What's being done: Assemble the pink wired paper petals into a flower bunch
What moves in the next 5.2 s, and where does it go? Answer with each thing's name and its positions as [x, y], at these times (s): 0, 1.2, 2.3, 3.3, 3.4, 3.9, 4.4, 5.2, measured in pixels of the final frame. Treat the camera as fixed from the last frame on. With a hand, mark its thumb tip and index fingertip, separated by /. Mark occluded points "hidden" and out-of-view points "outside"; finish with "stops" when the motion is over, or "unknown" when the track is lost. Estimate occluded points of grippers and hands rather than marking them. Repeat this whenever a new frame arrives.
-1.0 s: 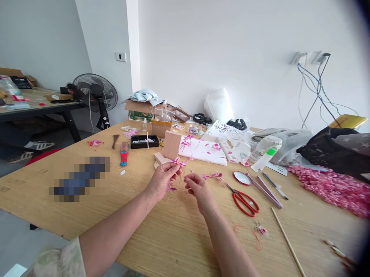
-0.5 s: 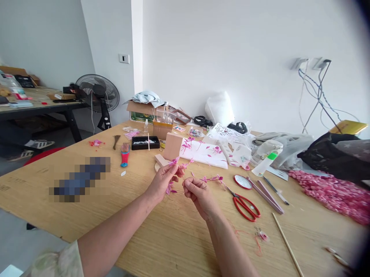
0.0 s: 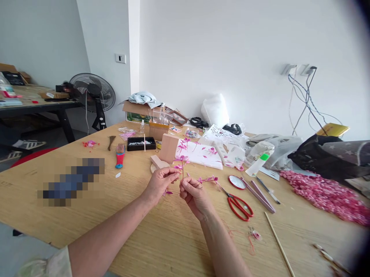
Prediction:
pink wired paper petal bunch: [183, 163] [181, 168] [171, 170] [172, 172] [174, 172] [182, 169] [184, 170] [188, 168]
left hand: [180, 174]/[181, 175] [184, 182]/[183, 186] [175, 173]/[174, 172] [179, 173]/[181, 178] [179, 172]/[182, 178] [180, 178]/[182, 176] [181, 179]/[181, 182] [180, 175]/[179, 178]
right hand: [184, 181]/[185, 187] [180, 182]/[185, 187] [183, 179]/[187, 185] [180, 185]/[176, 186] [179, 186]/[177, 187] [180, 184]/[183, 187] [180, 183]/[186, 186] [184, 181]/[182, 185]

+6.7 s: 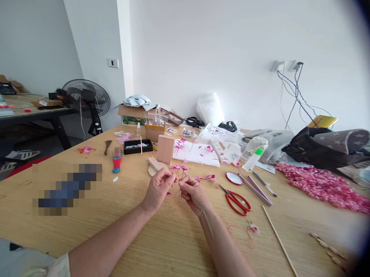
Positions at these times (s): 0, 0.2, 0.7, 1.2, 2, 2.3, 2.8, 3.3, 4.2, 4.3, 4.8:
left hand: [175, 176]/[174, 182] [174, 175]/[173, 181] [172, 173]/[171, 178] [176, 176]/[178, 175] [178, 177]/[180, 178] [176, 176]/[178, 177] [177, 177]/[178, 179] [176, 176]/[178, 180] [175, 177]/[178, 175] [175, 177]/[179, 175] [171, 173]/[171, 174]

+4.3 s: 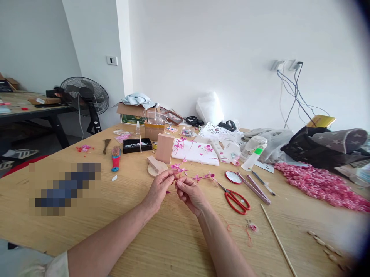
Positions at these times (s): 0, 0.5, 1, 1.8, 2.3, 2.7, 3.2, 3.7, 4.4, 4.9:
pink wired paper petal bunch: [179, 171] [181, 171] [182, 170] [180, 173] [181, 173] [176, 173] [177, 173] [177, 176] [173, 175] [165, 162]
left hand: [175, 176]/[178, 174] [171, 172]/[171, 172] [177, 176]/[175, 184] [171, 171]/[169, 177] [177, 176]/[177, 175] [176, 177]/[178, 177] [178, 177]/[180, 178] [178, 177]/[179, 177] [177, 177]/[177, 183] [165, 165]/[167, 164]
right hand: [177, 182]/[179, 184] [179, 180]/[180, 185] [180, 180]/[181, 184] [177, 182]/[181, 185] [176, 183]/[180, 184] [176, 182]/[177, 185] [176, 183]/[177, 186] [182, 178]/[181, 176] [198, 172]/[195, 175] [172, 183]/[169, 186]

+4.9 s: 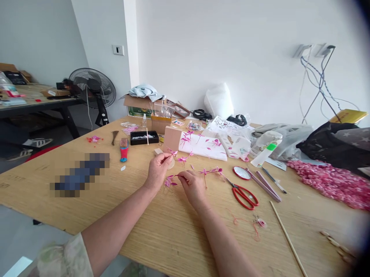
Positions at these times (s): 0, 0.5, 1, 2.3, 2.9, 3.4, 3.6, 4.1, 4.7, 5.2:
pink wired paper petal bunch: [173, 155] [179, 161] [186, 169] [185, 167] [186, 170] [185, 169] [186, 170] [185, 168] [184, 169] [181, 162]
left hand: [173, 157]/[175, 156] [181, 164]/[182, 167] [186, 170]/[186, 173] [184, 168]/[185, 173] [187, 171]/[186, 177] [186, 169]/[186, 176] [187, 171]/[188, 176] [185, 170]/[186, 175] [185, 169]/[185, 175] [180, 164]/[181, 166]
right hand: [180, 175]/[176, 179] [178, 177]/[177, 178] [190, 170]/[186, 171] [194, 171]/[190, 164] [193, 171]/[188, 171] [192, 171]/[187, 170] [191, 171]/[187, 171] [195, 171]/[194, 164] [189, 170]/[188, 170] [185, 173]/[187, 178]

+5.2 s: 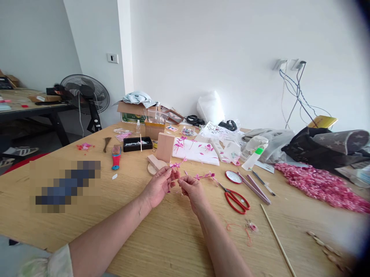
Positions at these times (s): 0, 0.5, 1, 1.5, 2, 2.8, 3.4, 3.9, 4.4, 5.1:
pink wired paper petal bunch: [174, 168] [175, 171] [177, 174] [177, 174] [177, 174] [178, 175] [160, 157] [176, 173] [179, 176] [172, 169]
left hand: [172, 171]/[174, 172] [176, 174]/[177, 179] [177, 175]/[175, 184] [177, 175]/[174, 183] [177, 175]/[174, 183] [177, 177]/[177, 184] [159, 160]/[163, 163] [176, 175]/[178, 180] [178, 178]/[180, 183] [173, 173]/[175, 176]
right hand: [178, 180]/[180, 184] [190, 178]/[188, 171] [183, 178]/[180, 177] [183, 177]/[182, 175] [184, 177]/[184, 175] [182, 178]/[178, 177] [185, 177]/[181, 178] [190, 175]/[188, 167] [185, 176]/[181, 179] [189, 173]/[192, 164]

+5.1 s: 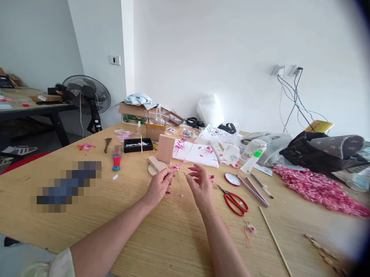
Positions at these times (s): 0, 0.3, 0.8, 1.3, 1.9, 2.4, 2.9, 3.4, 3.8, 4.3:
pink wired paper petal bunch: [172, 171] [175, 174] [171, 169] [178, 179] [180, 180] [176, 179] [171, 171] [178, 180] [179, 182] [174, 170]
left hand: [174, 174]/[175, 178] [175, 176]/[175, 182] [170, 170]/[174, 174] [178, 177]/[182, 183] [182, 183]/[184, 186] [179, 178]/[179, 185] [174, 170]/[177, 174] [181, 182]/[179, 190] [181, 182]/[183, 187] [174, 173]/[176, 174]
right hand: [189, 175]/[192, 166] [202, 172]/[200, 174] [170, 184]/[167, 184] [188, 177]/[184, 178] [185, 178]/[181, 181] [198, 174]/[194, 175] [173, 185]/[168, 184] [181, 180]/[177, 181] [187, 177]/[184, 179] [194, 184]/[192, 186]

